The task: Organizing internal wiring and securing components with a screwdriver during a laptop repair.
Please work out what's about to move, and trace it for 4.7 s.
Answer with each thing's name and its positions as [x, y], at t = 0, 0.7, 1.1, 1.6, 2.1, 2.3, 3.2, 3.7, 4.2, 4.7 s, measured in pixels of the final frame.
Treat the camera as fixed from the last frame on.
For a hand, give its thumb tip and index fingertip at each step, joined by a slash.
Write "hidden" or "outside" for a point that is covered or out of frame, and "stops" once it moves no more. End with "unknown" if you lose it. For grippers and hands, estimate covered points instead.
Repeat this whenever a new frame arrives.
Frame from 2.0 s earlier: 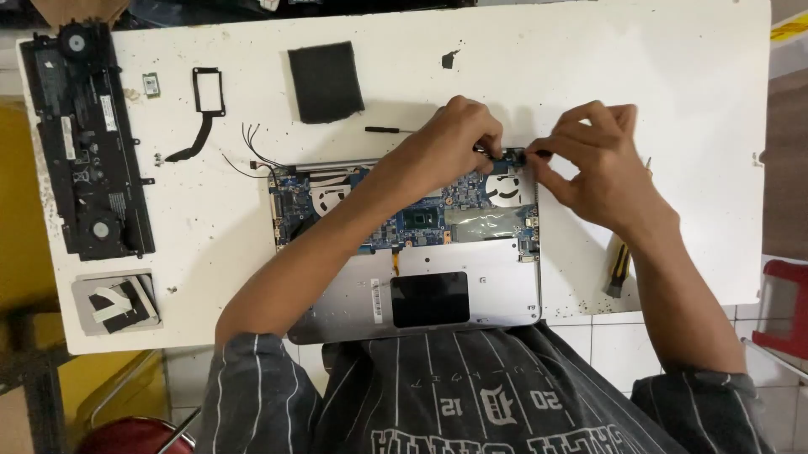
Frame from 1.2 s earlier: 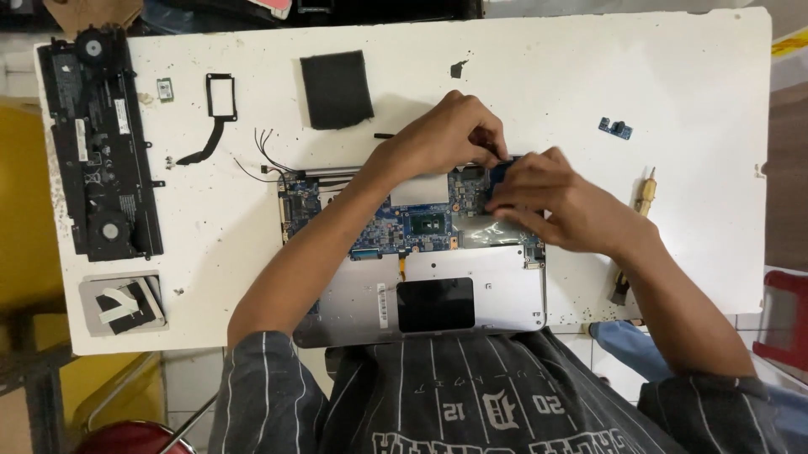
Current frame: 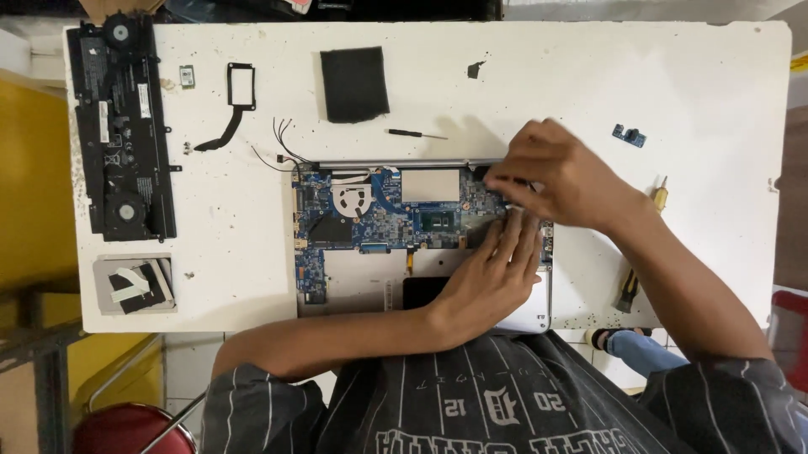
small black brush: [520, 184] [506, 195] [498, 202] [487, 173] [475, 163] [483, 168] [485, 187] [490, 185] [486, 195] [499, 201]
left hand: [535, 274]/[538, 234] [524, 278]/[523, 249] [521, 275]/[521, 248] [511, 274]/[512, 254] [424, 198]/[427, 176] [426, 194]/[427, 165] [436, 197]/[434, 169] [436, 194]/[434, 178] stops
right hand: [488, 189]/[491, 185] [470, 227]/[472, 220] [469, 220]/[471, 213] [465, 178]/[466, 167] [464, 165]/[460, 155] [475, 177]/[472, 161] [460, 199]/[461, 195] [466, 198]/[467, 194] [466, 208]/[462, 201] [478, 217]/[475, 212]

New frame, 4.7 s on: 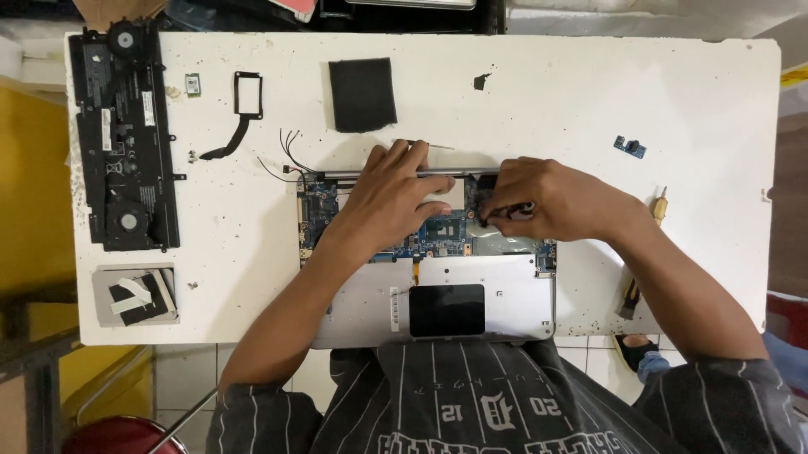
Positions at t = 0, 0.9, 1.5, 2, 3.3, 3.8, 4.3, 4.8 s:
small black brush: [510, 211] [529, 167] [505, 184] [492, 198] hidden hidden hidden hidden
left hand: [446, 205]/[443, 192] [442, 204]/[437, 192] [440, 203]/[438, 194] [427, 208]/[434, 195] [407, 269]/[431, 196] [401, 273]/[427, 194] [401, 269]/[423, 186] [396, 267]/[422, 181]
right hand: [489, 226]/[486, 221] [506, 167]/[509, 159] [483, 190]/[483, 182] [469, 203]/[467, 194] [424, 251]/[421, 248] [415, 239]/[410, 233] [409, 269]/[404, 261] [418, 228]/[414, 221]

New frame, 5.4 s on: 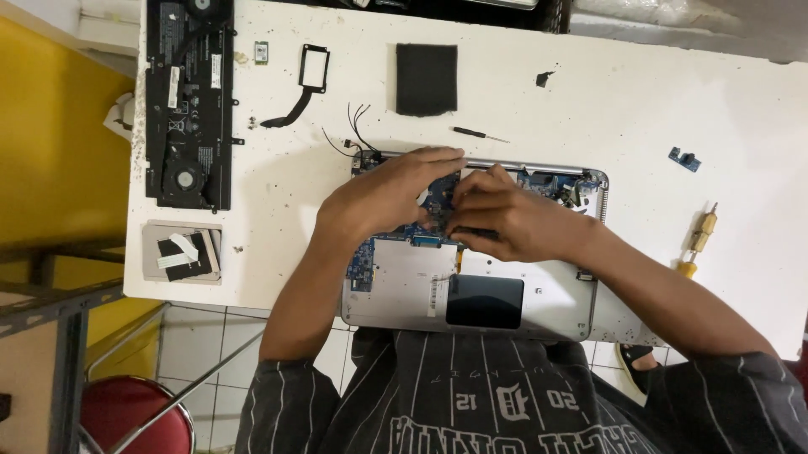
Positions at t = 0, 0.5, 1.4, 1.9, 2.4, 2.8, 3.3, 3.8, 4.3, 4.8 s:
small black brush: [477, 233] [466, 208] [447, 162] [445, 217] [452, 238] [457, 228] [465, 214] [472, 200] [455, 222] hidden
left hand: [425, 228]/[455, 165] [420, 229]/[451, 160] [404, 183]/[424, 157] [406, 194]/[421, 162] [412, 219]/[421, 169] [422, 248]/[434, 169] [422, 251]/[435, 170] [421, 251]/[447, 164] [405, 214]/[434, 167] [383, 154]/[401, 163]
right hand: [451, 238]/[450, 234] [455, 191]/[455, 185] [434, 177]/[434, 174] [419, 227]/[418, 221] [425, 244]/[425, 240] [451, 211]/[449, 206] [451, 242]/[449, 238] [464, 206]/[457, 203] [432, 239]/[426, 236] [399, 278]/[391, 268]

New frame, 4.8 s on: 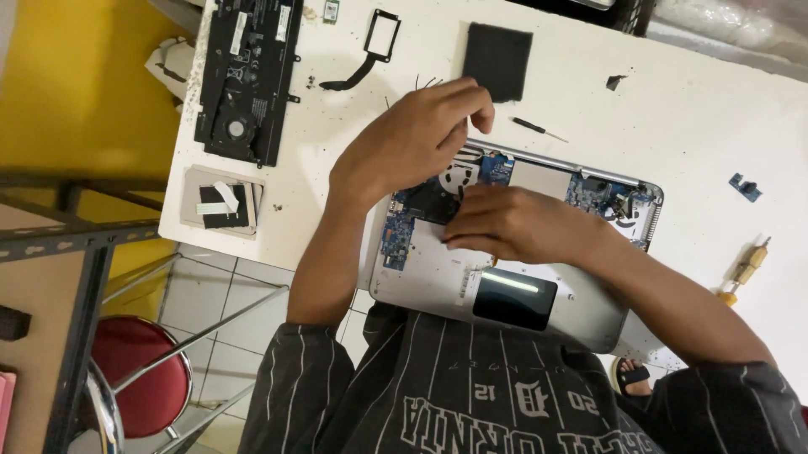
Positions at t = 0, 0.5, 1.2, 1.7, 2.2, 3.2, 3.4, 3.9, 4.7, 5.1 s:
small black brush: hidden hidden hidden hidden [401, 205] [435, 163] [438, 187] [458, 129] [513, 117] [601, 125]
left hand: [459, 123]/[476, 135] [337, 189]/[357, 172] [360, 258]/[364, 206] [386, 273]/[369, 207] [389, 269]/[376, 195] [397, 265]/[385, 204] [399, 252]/[390, 206] [414, 183]/[417, 174] [419, 185]/[423, 162] [487, 179]/[492, 168]
right hand: [450, 253]/[441, 243] [387, 276]/[381, 270] [374, 281]/[370, 276] [382, 210]/[378, 207] [375, 208]/[370, 203] [411, 165]/[408, 159] [413, 197]/[407, 192] [445, 132]/[438, 124] [514, 123]/[523, 115] [609, 137]/[616, 129]

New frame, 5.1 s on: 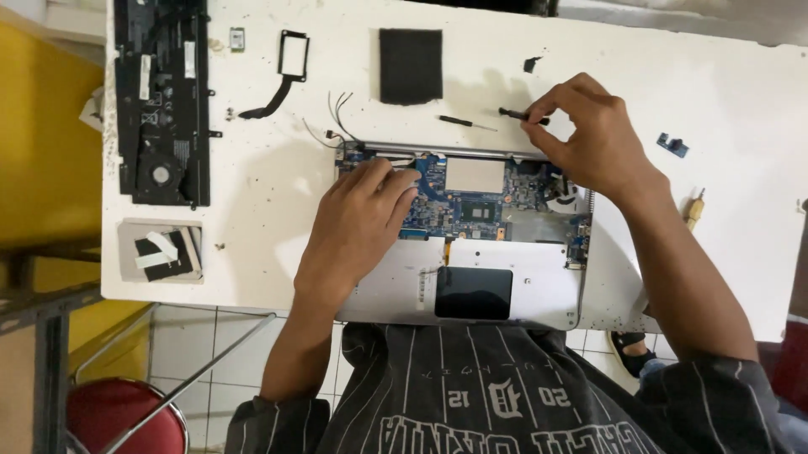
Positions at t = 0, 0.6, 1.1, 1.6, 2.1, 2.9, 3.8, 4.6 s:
yellow and black screwdriver: [692, 217] [692, 217] [686, 267] [549, 248] [539, 237] [533, 231] [532, 249] [518, 251]
left hand: [411, 189]/[415, 177] [457, 172]/[459, 164] [489, 198]/[493, 192] [524, 227]/[531, 204] [512, 216]/[512, 199] [497, 199]/[500, 186] [477, 196]/[491, 191] [469, 198]/[483, 194]
right hand: [528, 127]/[531, 119] [673, 188]/[689, 190] [698, 255]/[707, 253] [549, 255]/[561, 234] [536, 247]/[550, 219] [540, 246]/[539, 223] [533, 258]/[542, 234] [515, 266]/[527, 246]

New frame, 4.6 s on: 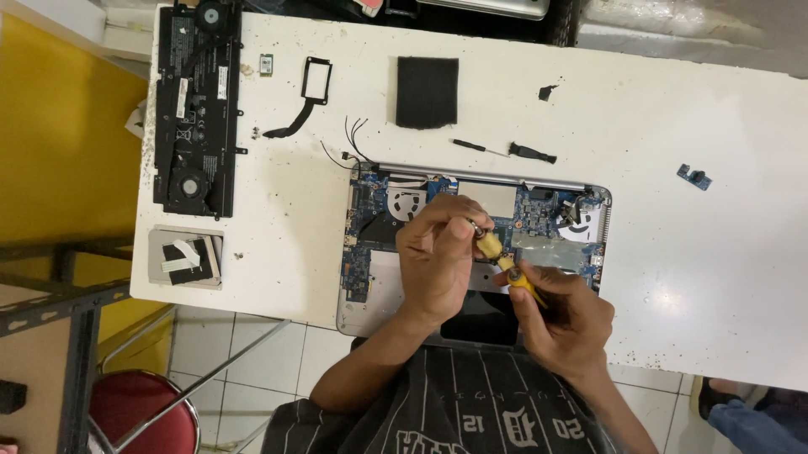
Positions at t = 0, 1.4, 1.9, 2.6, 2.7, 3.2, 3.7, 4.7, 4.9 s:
yellow and black screwdriver: [518, 279] [439, 155] [346, 159] [321, 165] [327, 168] hidden hidden hidden hidden
open silver laptop: [473, 259] [473, 259] [473, 259] [473, 259] [473, 259] [473, 259] [473, 259] [502, 278] [502, 279]
left hand: [464, 228]/[480, 224] [350, 191]/[352, 167] [351, 191]/[351, 167] [352, 190]/[353, 167] [352, 188]/[351, 170] [348, 184]/[338, 176] [347, 196]/[343, 175] [378, 217]/[378, 200] [383, 212]/[381, 197]
right hand: [513, 294]/[527, 275] [478, 158]/[527, 125] [382, 156]/[415, 129] [360, 193]/[352, 137] [345, 189]/[363, 163] [330, 181]/[316, 159] [382, 164]/[332, 163] [453, 226]/[369, 197] [471, 230]/[375, 199]

